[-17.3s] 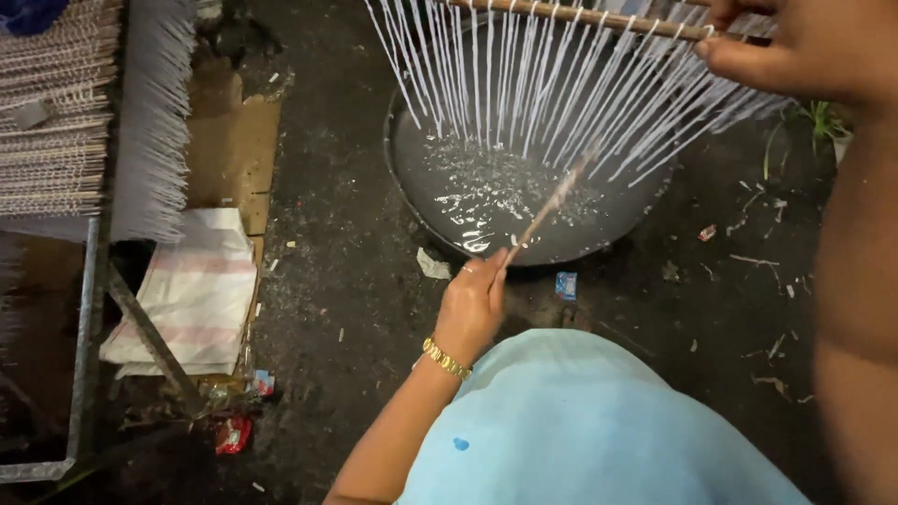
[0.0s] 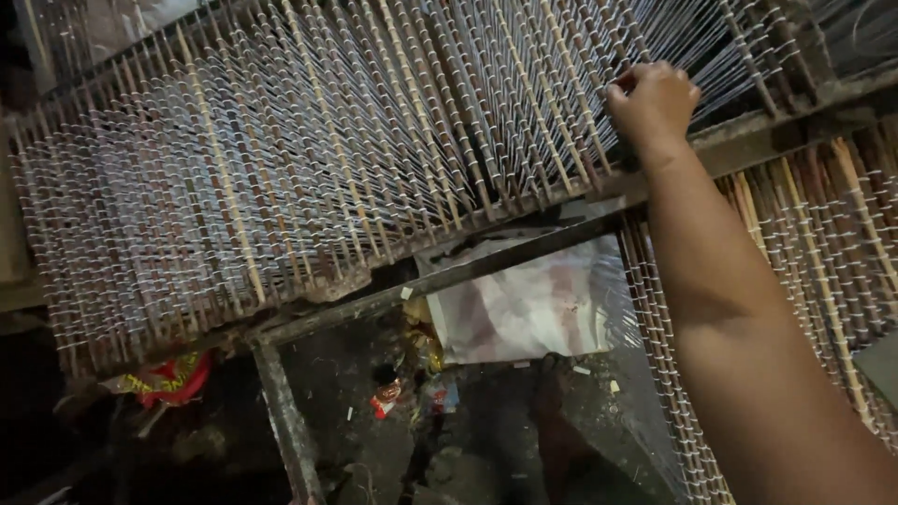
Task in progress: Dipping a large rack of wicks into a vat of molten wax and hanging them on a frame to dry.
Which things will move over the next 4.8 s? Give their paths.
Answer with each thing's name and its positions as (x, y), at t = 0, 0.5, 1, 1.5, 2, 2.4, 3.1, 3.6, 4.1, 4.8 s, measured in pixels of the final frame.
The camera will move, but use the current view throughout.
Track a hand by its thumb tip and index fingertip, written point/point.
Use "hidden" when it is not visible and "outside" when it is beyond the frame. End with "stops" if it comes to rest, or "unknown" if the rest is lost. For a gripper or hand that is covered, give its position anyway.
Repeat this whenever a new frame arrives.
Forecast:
three wooden rods with white wicks: (673, 365) (673, 365) (673, 365) (673, 365) (673, 365) (673, 365) (655, 379) (659, 382) (658, 387) (654, 374)
right hand: (609, 86)/(621, 88) (618, 87)/(628, 89) (757, 353)/(758, 339) outside outside outside outside outside outside outside

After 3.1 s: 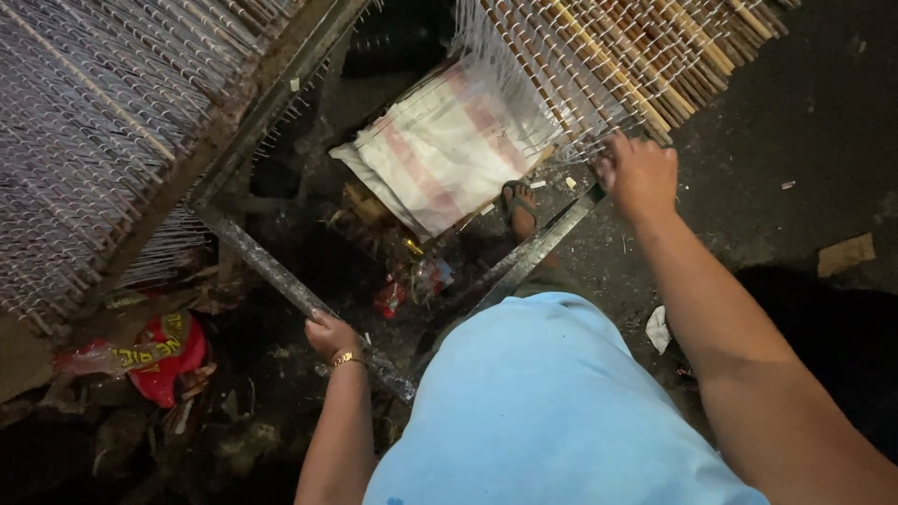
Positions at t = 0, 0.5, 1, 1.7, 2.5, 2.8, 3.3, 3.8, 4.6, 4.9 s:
three wooden rods with white wicks: (550, 77) (555, 79) (555, 81) (548, 75) (545, 51) (558, 33) (716, 20) (754, 308) outside outside
wax-coated wooden stick: hidden hidden hidden hidden hidden (230, 325) (459, 227) outside outside (703, 471)
left hand: (314, 310)/(323, 320) (315, 310)/(320, 319) (315, 310)/(320, 318) (313, 309)/(321, 317) (316, 305)/(324, 315) (275, 334)/(272, 327) (492, 320)/(505, 300) outside outside (663, 443)/(694, 455)
right hand: (602, 164)/(612, 147) (609, 159)/(613, 147) (603, 164)/(604, 151) (586, 134)/(584, 125) (583, 129)/(594, 124) (639, 133)/(652, 122) outside outside outside outside

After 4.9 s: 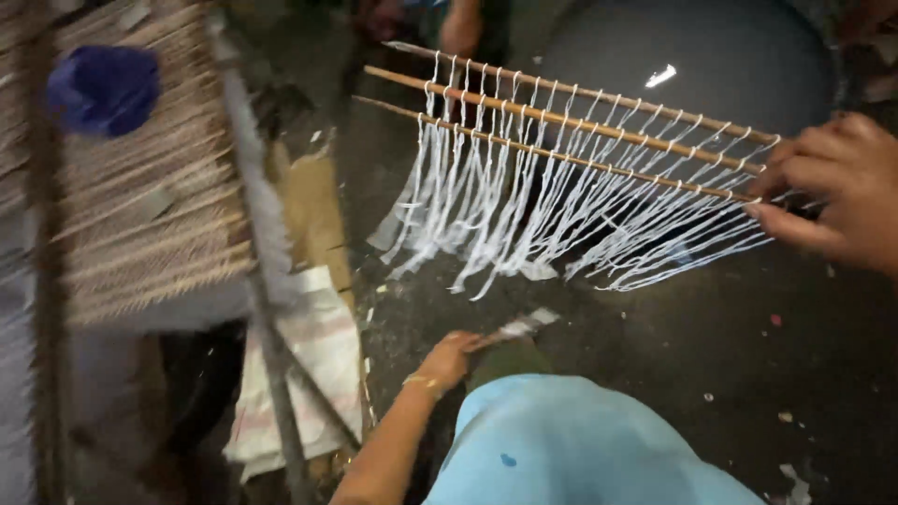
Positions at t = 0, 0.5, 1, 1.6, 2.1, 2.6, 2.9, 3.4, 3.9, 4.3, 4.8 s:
three wooden rods with white wicks: (561, 154) (698, 65) (779, 28) outside outside outside (688, 98) (676, 116) (735, 22) (756, 4) (731, 25)
wax-coated wooden stick: (505, 332) (617, 52) outside outside outside (530, 204) (564, 304) (535, 263) (539, 285) (541, 287) (534, 286)
left hand: (463, 355)/(489, 334) (565, 121)/(590, 93) outside outside outside (529, 245)/(528, 256) (577, 346)/(573, 349) (553, 307)/(552, 302) (556, 325)/(555, 324) (564, 329)/(555, 321) (554, 307)/(531, 307)
right hand: (753, 211)/(756, 191) (862, 142)/(871, 120) outside outside outside outside (762, 168)/(775, 155) (759, 188)/(769, 179) (862, 52)/(868, 40) (877, 13)/outside (855, 42)/(858, 30)

